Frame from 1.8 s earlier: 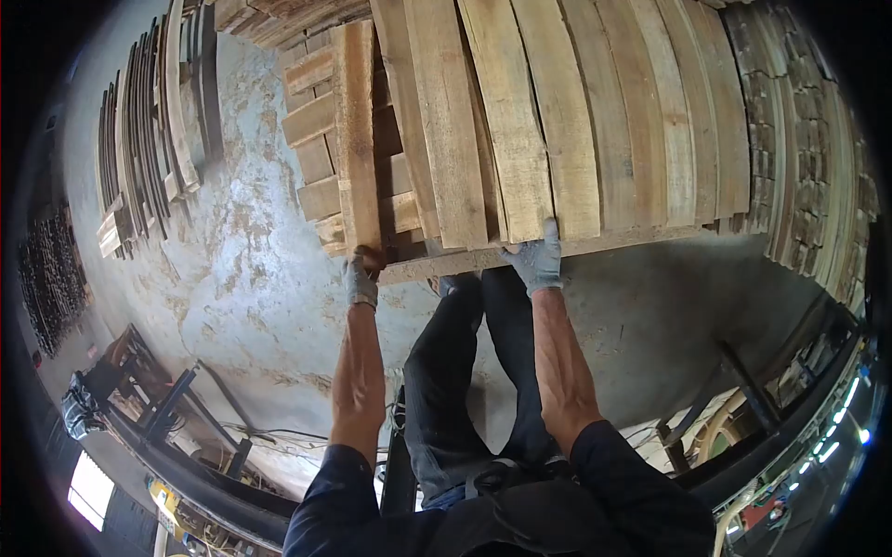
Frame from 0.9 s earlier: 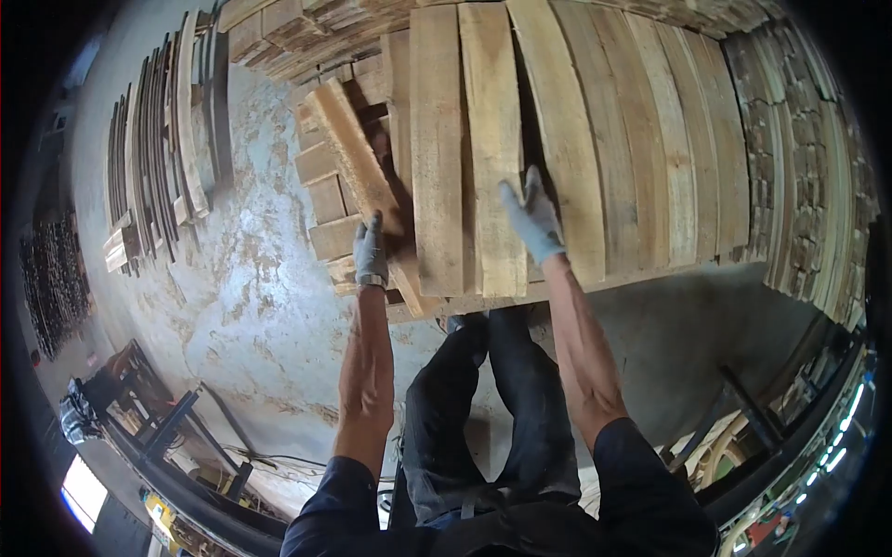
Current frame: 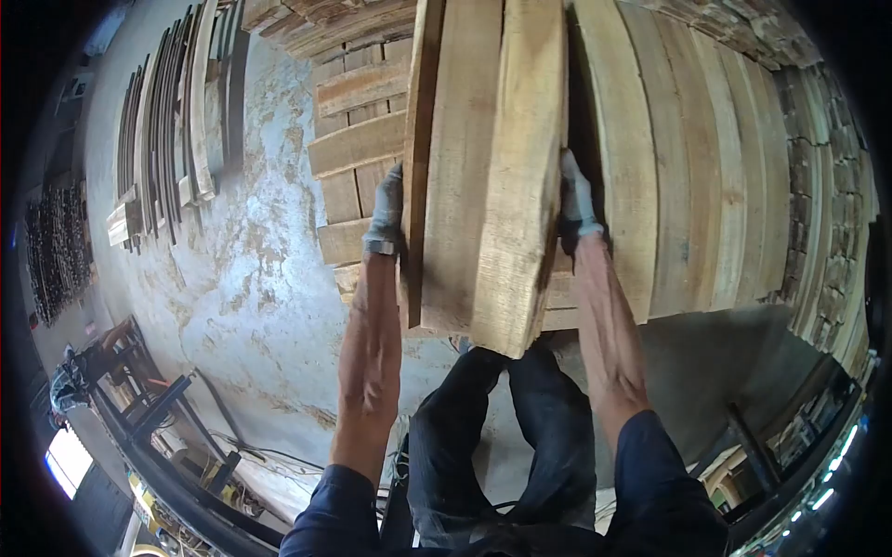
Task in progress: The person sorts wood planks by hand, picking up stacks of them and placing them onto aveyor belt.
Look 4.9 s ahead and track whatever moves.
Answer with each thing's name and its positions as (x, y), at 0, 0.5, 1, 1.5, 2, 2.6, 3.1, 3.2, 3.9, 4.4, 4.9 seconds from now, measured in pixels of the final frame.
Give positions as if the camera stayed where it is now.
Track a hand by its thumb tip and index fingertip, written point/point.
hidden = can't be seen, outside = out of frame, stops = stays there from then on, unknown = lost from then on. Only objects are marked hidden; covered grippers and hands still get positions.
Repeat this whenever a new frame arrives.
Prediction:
bundle of wide wooden planks: (488, 174) (478, 222) (506, 311) (302, 535) outside outside outside outside outside outside outside
left hand: (401, 162)/(423, 159) (389, 228)/(418, 217) (427, 396)/(415, 325) outside/(267, 536) outside outside outside outside outside outside outside
right hand: (568, 150)/(547, 148) (574, 208)/(548, 195) (584, 318)/(557, 314) (388, 514)/(388, 498) outside outside outside outside outside outside outside

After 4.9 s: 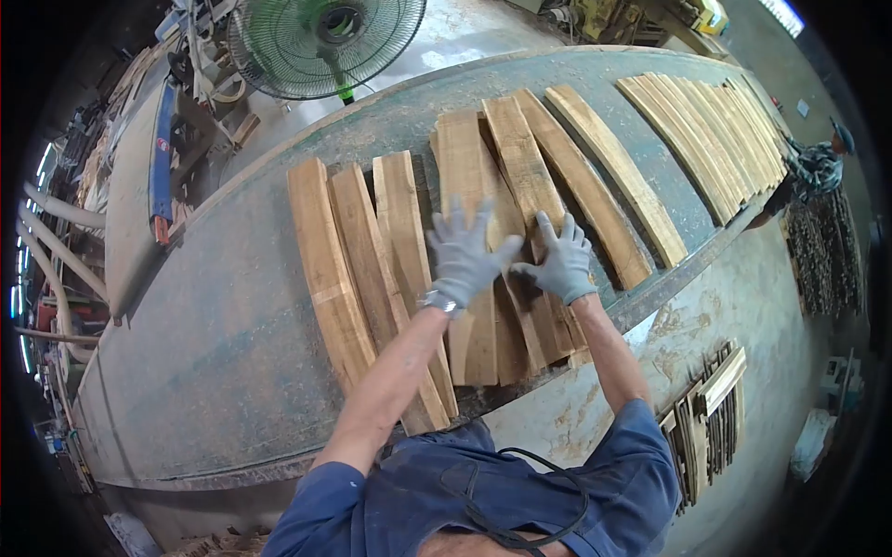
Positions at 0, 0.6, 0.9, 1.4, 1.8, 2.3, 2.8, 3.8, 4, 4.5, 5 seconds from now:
bundle of wide wooden planks: (474, 244) (488, 236) (483, 234) (483, 219) (470, 236) (472, 236) (453, 244) (425, 251) (423, 245) (438, 228) (524, 193)
left hand: (498, 238)/(479, 201) (455, 232)/(443, 205) (560, 272)/(550, 243) (562, 241)/(558, 214) (539, 270)/(537, 243) (528, 318)/(531, 285) (563, 284)/(570, 256) (363, 305)/(341, 269) (314, 299)/(275, 271) (262, 332)/(228, 319) (382, 288)/(363, 268)
right hand: (528, 259)/(545, 211) (646, 204)/(649, 175) (657, 183)/(663, 170) (558, 204)/(580, 170) (575, 194)/(597, 163) (554, 235)/(572, 210) (585, 181)/(605, 158) (440, 314)/(441, 275) (445, 300)/(456, 258) (492, 298)/(487, 270) (378, 326)/(391, 289)

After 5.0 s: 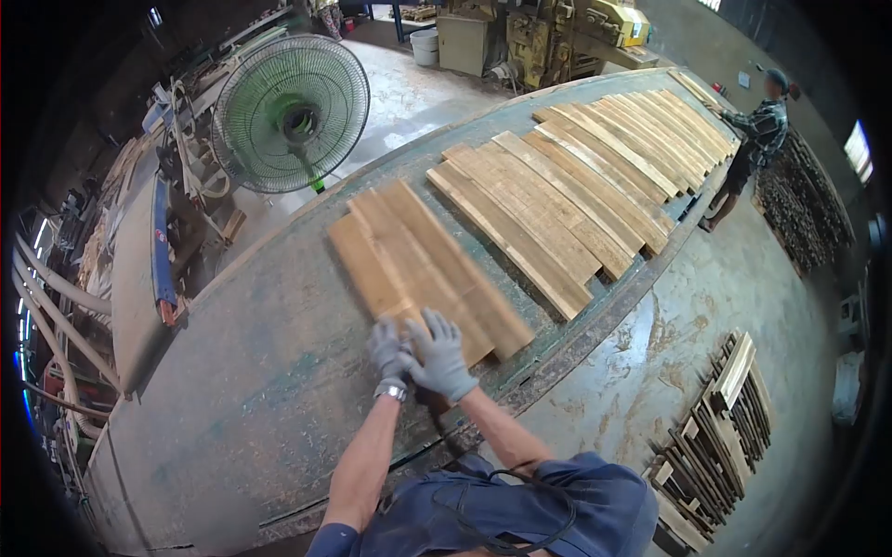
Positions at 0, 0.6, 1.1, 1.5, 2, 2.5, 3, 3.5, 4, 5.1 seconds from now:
bundle of wide wooden planks: (509, 230) (608, 162) stops
left hand: (401, 332)/(381, 318) (460, 422)/(450, 389) (433, 456)/(456, 440) (431, 439)/(454, 425) (435, 497)/(453, 479) (509, 492)/(511, 482) outside outside outside outside
right hand: (407, 351)/(414, 317) (549, 439)/(573, 428) outside outside outside outside outside outside outside outside

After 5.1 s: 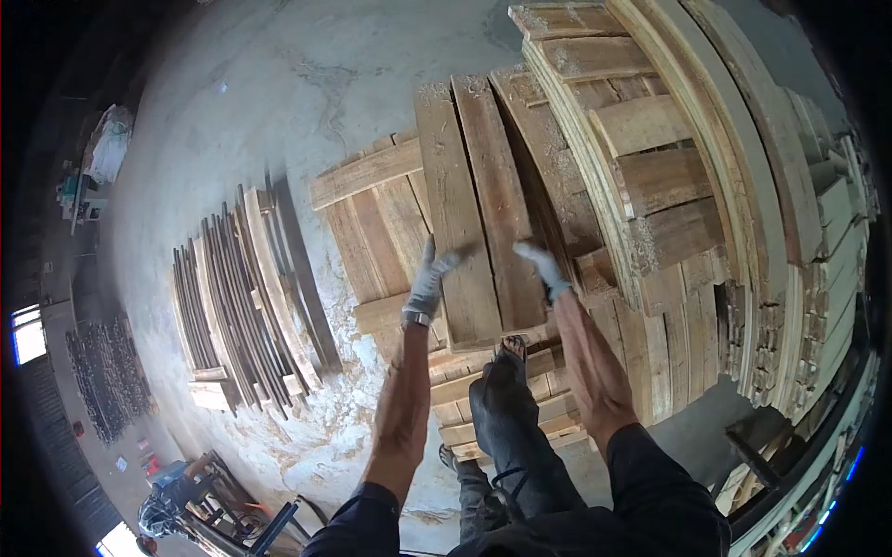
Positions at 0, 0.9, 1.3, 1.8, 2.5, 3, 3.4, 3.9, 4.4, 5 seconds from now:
bundle of brown wooden planks: (478, 209) outside outside outside outside outside outside outside outside outside
left hand: (451, 256)/(434, 233) outside outside outside outside outside outside outside outside outside
right hand: (515, 243)/(507, 240) outside outside outside outside outside outside outside outside outside

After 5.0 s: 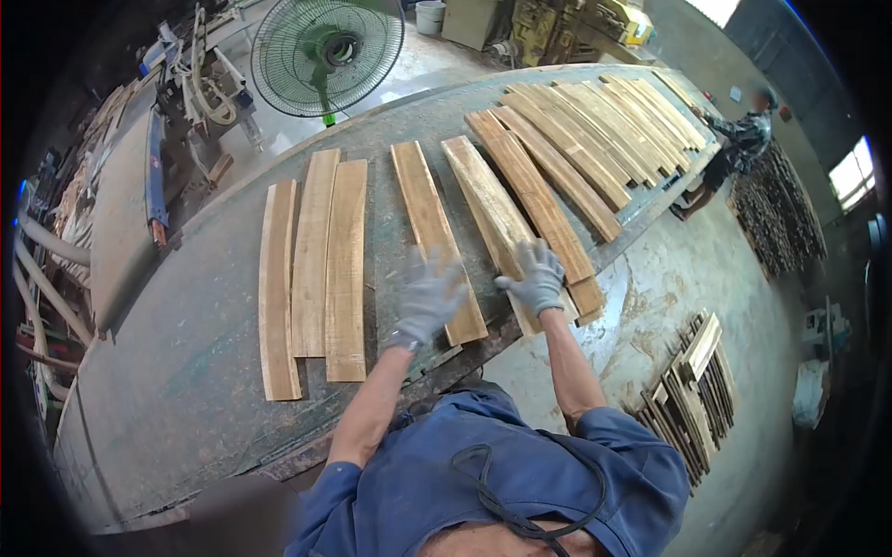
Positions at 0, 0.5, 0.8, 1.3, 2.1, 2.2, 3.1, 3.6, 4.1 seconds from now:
bundle of brown wooden planks: (432, 237) (430, 235) (445, 231) (445, 238) (483, 205) (483, 195) (479, 185) (468, 195) (460, 200)
left hand: (460, 288)/(452, 259) (419, 294)/(414, 272) (405, 301)/(392, 277) (472, 300)/(444, 264) (541, 272)/(536, 255) (520, 261)/(513, 247) (268, 290)/(243, 288) (280, 303)/(260, 292) (303, 311)/(279, 297)
right hand: (504, 277)/(529, 242) (549, 253)/(557, 223) (525, 252)/(527, 248) (567, 211)/(583, 174) (574, 299)/(595, 272) (568, 295)/(588, 270) (568, 257)/(565, 235) (538, 262)/(552, 237) (629, 247)/(633, 255)

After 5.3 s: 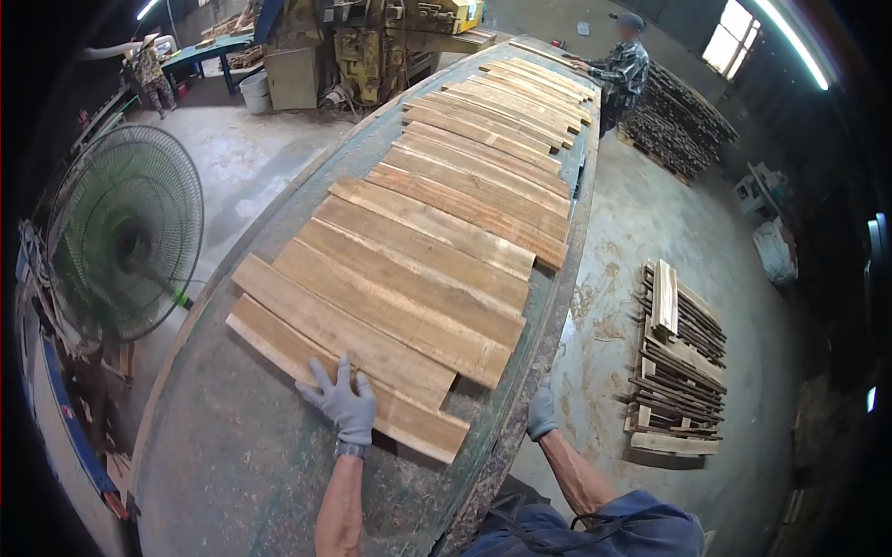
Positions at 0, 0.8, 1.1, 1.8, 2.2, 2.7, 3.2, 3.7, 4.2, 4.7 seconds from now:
bundle of brown wooden planks: (418, 272) (459, 299) (480, 315) hidden hidden hidden hidden hidden hidden hidden
left hand: (357, 379)/(341, 358) (415, 364)/(392, 346) (477, 450)/(468, 422) (569, 485)/(566, 469) (630, 466)/(623, 461) (709, 474)/(706, 475) (721, 460)/(718, 460) (757, 483)/(755, 485) (741, 540)/(737, 541) outside
right hand: (543, 379)/(524, 378) (484, 421)/(478, 415) (531, 529)/(529, 529) outside outside (620, 543)/(614, 541) (728, 545)/(725, 546) (738, 540)/(734, 539) unknown

